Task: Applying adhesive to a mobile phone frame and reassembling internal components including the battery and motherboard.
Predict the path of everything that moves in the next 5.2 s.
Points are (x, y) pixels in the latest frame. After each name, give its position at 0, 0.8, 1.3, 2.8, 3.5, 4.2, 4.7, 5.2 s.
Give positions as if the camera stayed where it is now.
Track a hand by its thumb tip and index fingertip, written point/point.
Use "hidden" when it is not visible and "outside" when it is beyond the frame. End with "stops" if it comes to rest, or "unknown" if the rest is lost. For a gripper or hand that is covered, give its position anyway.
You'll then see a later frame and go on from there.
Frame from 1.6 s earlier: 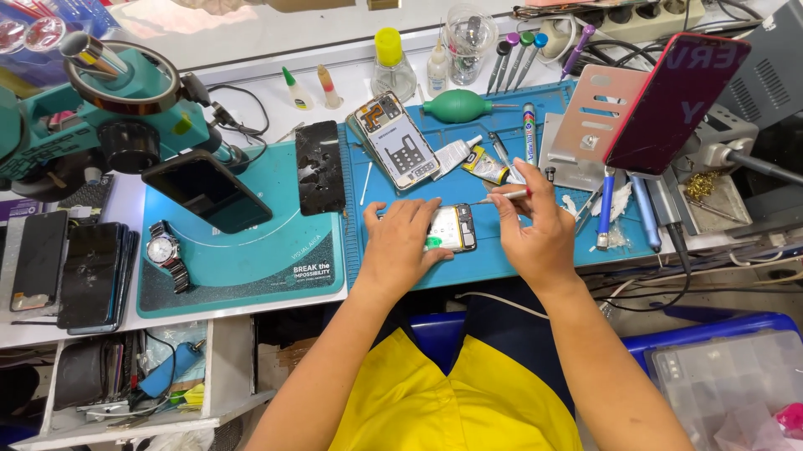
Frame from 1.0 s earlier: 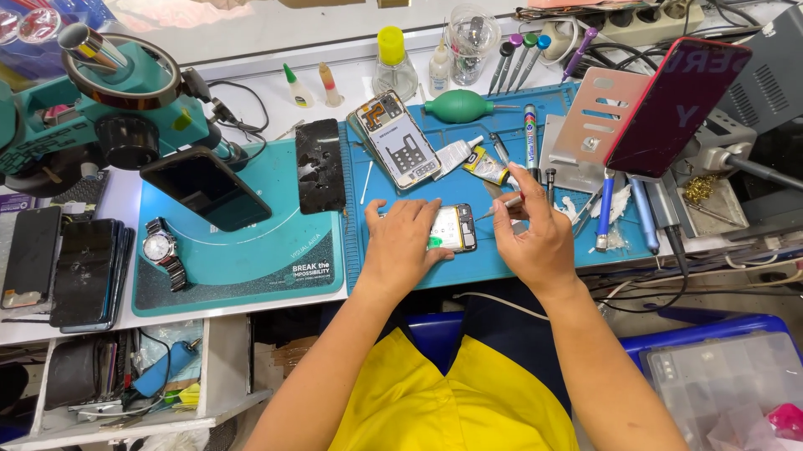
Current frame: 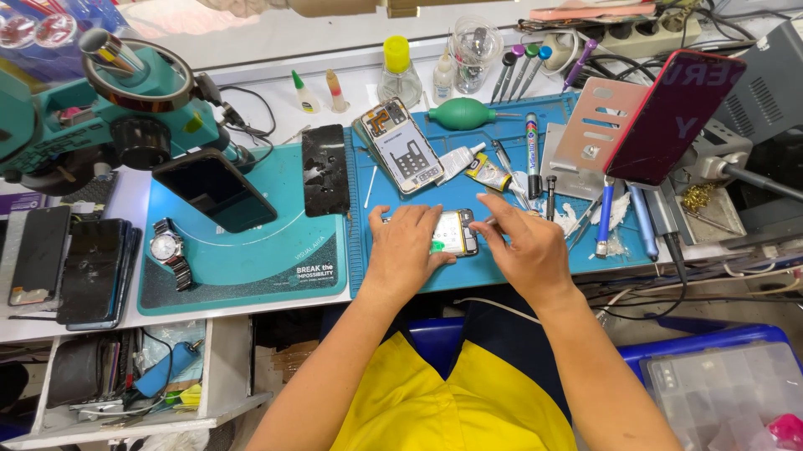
opened phone chassis with battery and motherboard: (433, 234) (427, 238) (427, 238) (397, 229) (388, 226) (387, 225) (402, 223) (408, 211)
silver precision screwdriver with red cap: (489, 222) hidden hidden (457, 241) (473, 176) (465, 171) (504, 183) (495, 220)
left hand: (449, 260)/(439, 208) (393, 156)/(390, 154) (420, 220)/(422, 215) (398, 233)/(400, 217) (384, 232)/(351, 205) (401, 240)/(354, 206) (422, 240)/(348, 202) (434, 232)/(435, 217)
right hand: (480, 224)/(476, 194) (494, 221)/(491, 191) (486, 222)/(484, 191) (428, 255)/(440, 206) (484, 140)/(485, 142) (430, 154)/(443, 163) (496, 174)/(527, 179) (496, 207)/(528, 214)

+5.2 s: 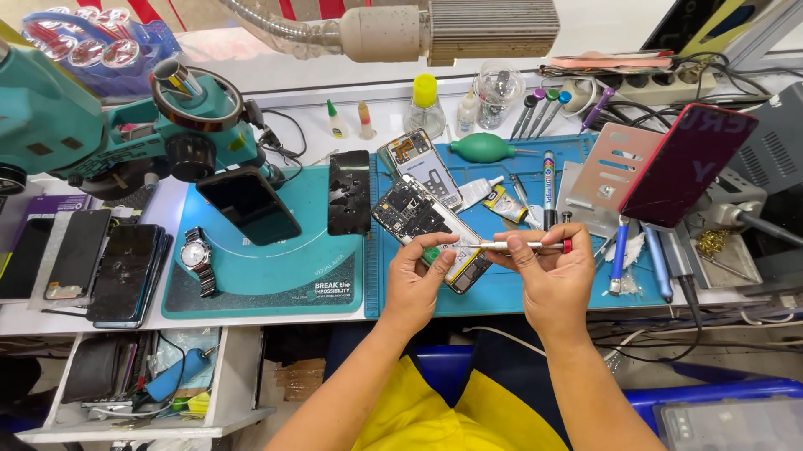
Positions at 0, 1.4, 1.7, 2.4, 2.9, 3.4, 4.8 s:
opened phone chassis with battery and motherboard: (430, 232) (462, 234) (453, 239) (405, 209) (408, 210) (411, 211) (430, 247)
silver precision screwdriver with red cap: (514, 246) (509, 263) (513, 259) (542, 276) (539, 276) (556, 271) (505, 240)
left hand: (454, 254)/(455, 240) (476, 266)/(476, 269) (475, 264)/(480, 260) (428, 244)/(407, 195) (435, 245)/(415, 198) (436, 243)/(414, 196) (434, 277)/(440, 238)
right hand: (516, 234)/(546, 242) (496, 263)/(523, 217) (497, 262)/(535, 212) (527, 275)/(565, 275) (527, 280)/(561, 280) (548, 273)/(586, 279) (509, 236)/(516, 210)

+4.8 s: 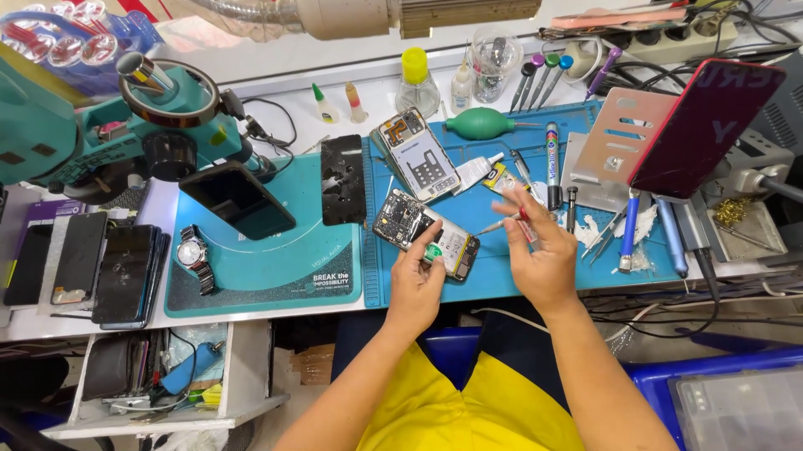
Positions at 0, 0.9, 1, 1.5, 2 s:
opened phone chassis with battery and motherboard: (425, 234) (425, 236) (426, 235) (384, 227) (383, 226)
silver precision screwdriver with red cap: (501, 224) (498, 227) (495, 224) (514, 200) (450, 190)
left hand: (432, 265)/(436, 225) (433, 267)/(441, 236) (432, 267)/(441, 236) (401, 256)/(398, 216) (395, 246)/(392, 215)
right hand: (505, 219)/(511, 192) (500, 218)/(504, 194) (501, 217)/(503, 192) (521, 198)/(528, 197) (457, 191)/(462, 192)

